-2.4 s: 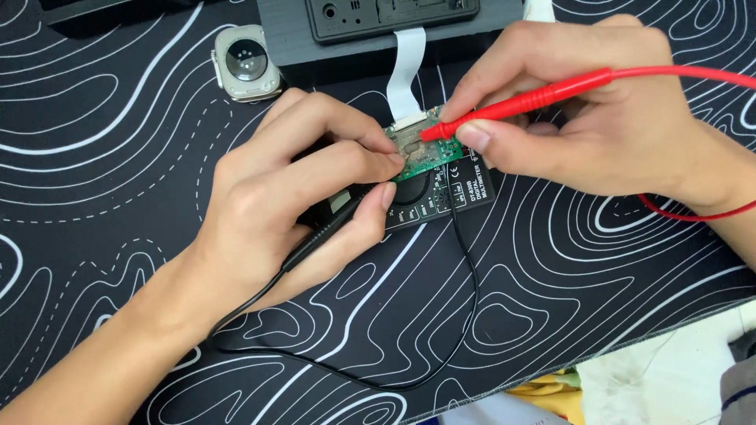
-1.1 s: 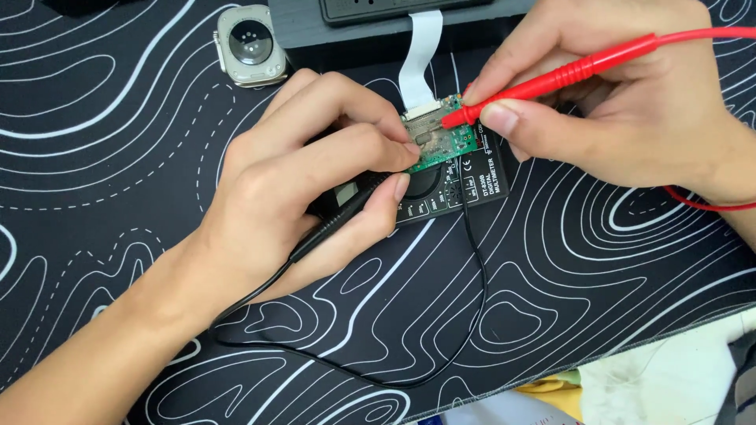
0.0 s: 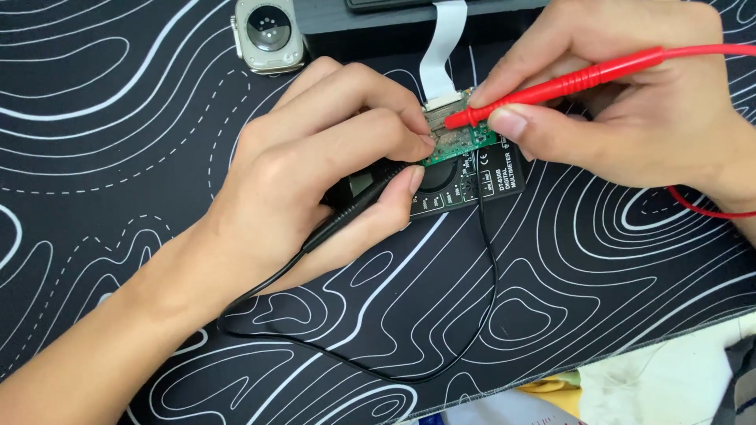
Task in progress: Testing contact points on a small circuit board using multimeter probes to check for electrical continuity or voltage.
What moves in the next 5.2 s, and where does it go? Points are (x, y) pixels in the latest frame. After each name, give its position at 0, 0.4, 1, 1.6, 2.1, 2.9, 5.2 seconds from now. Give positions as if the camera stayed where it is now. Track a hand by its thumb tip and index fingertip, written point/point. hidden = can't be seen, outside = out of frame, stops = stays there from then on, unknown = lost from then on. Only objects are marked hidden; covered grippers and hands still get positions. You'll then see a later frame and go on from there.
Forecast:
red multimeter probe: (555, 87) (572, 75) (578, 74) (579, 79) (570, 77) (563, 85) hidden
right hand: (485, 114)/(480, 92) (496, 99)/(487, 80) (502, 98)/(497, 80) (496, 91)/(500, 81) (496, 86)/(494, 86) (487, 100)/(488, 89) unknown

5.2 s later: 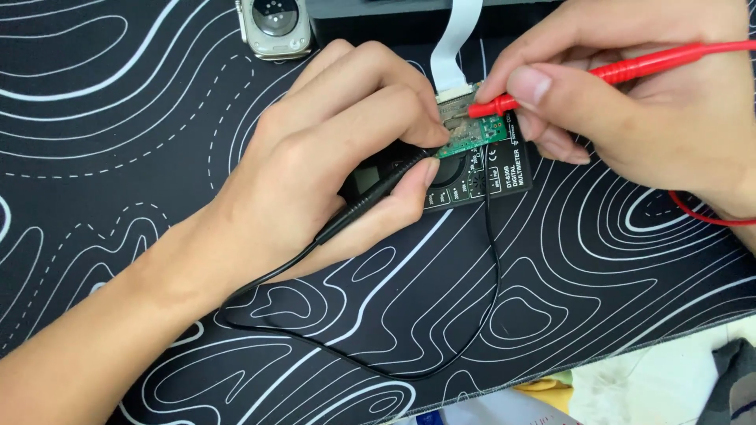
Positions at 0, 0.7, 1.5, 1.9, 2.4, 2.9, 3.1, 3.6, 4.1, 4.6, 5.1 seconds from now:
red multimeter probe: hidden (627, 75) (623, 72) (617, 74) (618, 76) (611, 79) (618, 72) (624, 72) (589, 93) (590, 88) (596, 85)

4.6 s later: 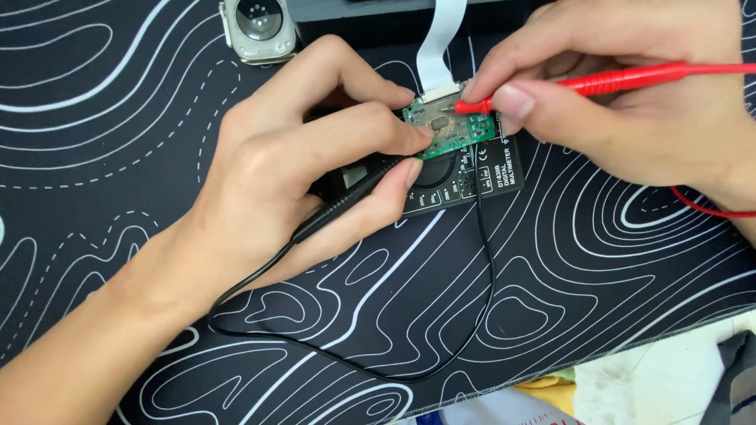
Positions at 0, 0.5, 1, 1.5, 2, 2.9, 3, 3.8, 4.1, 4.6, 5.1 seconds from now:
red multimeter probe: (573, 87) (579, 84) (594, 80) (588, 83) (563, 97) (560, 77) (563, 78) (578, 78) (580, 74) (581, 81) (565, 88)
black multimeter probe: (343, 202) (344, 200) (340, 204) (345, 202) (349, 196) (334, 178) (332, 178) (338, 179) stops
small green circuit board: (449, 123) (448, 121) (446, 123) (445, 123) (449, 120) (449, 103) (451, 98) (451, 88) stops
left hand: (412, 158)/(417, 145) (414, 158)/(421, 145) (407, 160)/(411, 151) (414, 160)/(418, 148) (415, 158)/(421, 137) (412, 134)/(423, 128) (413, 131)/(423, 125) (413, 132)/(424, 119) stops
right hand: (493, 92)/(475, 84) (496, 85)/(481, 85) (514, 72)/(492, 79) (506, 74)/(488, 79) (482, 89)/(468, 93) (486, 69)/(476, 90) (483, 70)/(473, 90) (499, 71)/(489, 78) (505, 60)/(493, 75) (502, 63)/(486, 79) (490, 77)/(474, 84)

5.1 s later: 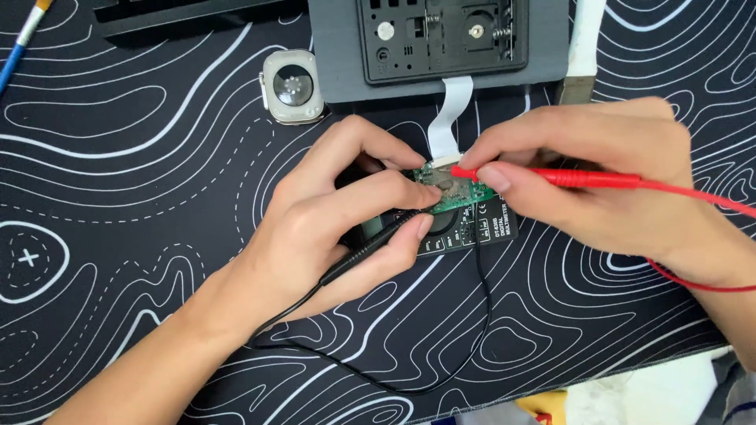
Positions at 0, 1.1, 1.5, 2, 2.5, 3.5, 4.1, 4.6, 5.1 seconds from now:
red multimeter probe: (548, 177) (542, 177) (562, 171) (566, 169) (564, 168) (566, 169) (586, 170) (581, 169) (573, 173)
left hand: (424, 217)/(432, 203) (425, 217)/(434, 202) (419, 217)/(425, 205) (424, 214)/(428, 201) (421, 202)/(427, 205) (427, 216)/(433, 201) (423, 216)/(428, 203) (426, 221)/(435, 204) (428, 221)/(434, 205)
right hand: (487, 161)/(474, 163) (481, 168)/(467, 160) (495, 161)/(482, 160) (497, 155)/(486, 153) (495, 156)/(485, 150) (498, 153)/(487, 152) (516, 151)/(504, 148) (508, 156)/(499, 157) (505, 162)/(491, 160)

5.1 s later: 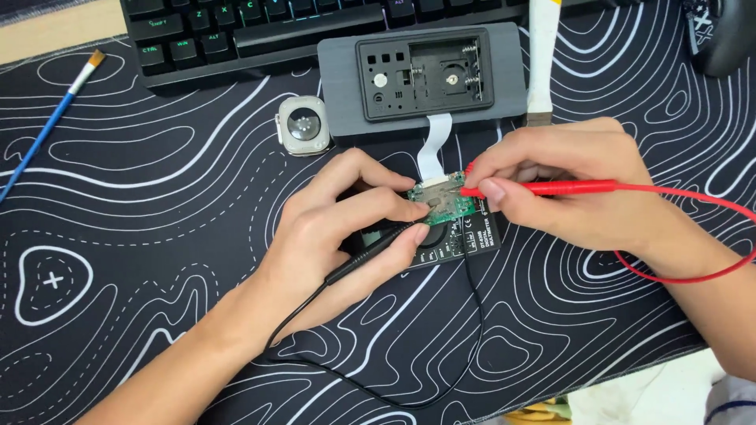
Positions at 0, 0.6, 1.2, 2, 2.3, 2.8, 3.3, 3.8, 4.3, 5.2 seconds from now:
red multimeter probe: (539, 189) (536, 188) (536, 188) (518, 197) (520, 194) (517, 195) (526, 194) stops
right hand: (482, 182)/(471, 182) (479, 181)/(470, 183) (476, 184)/(468, 182) (462, 191)/(449, 193) (462, 188)/(450, 189) (464, 191)/(451, 190) (468, 187)/(454, 187) stops

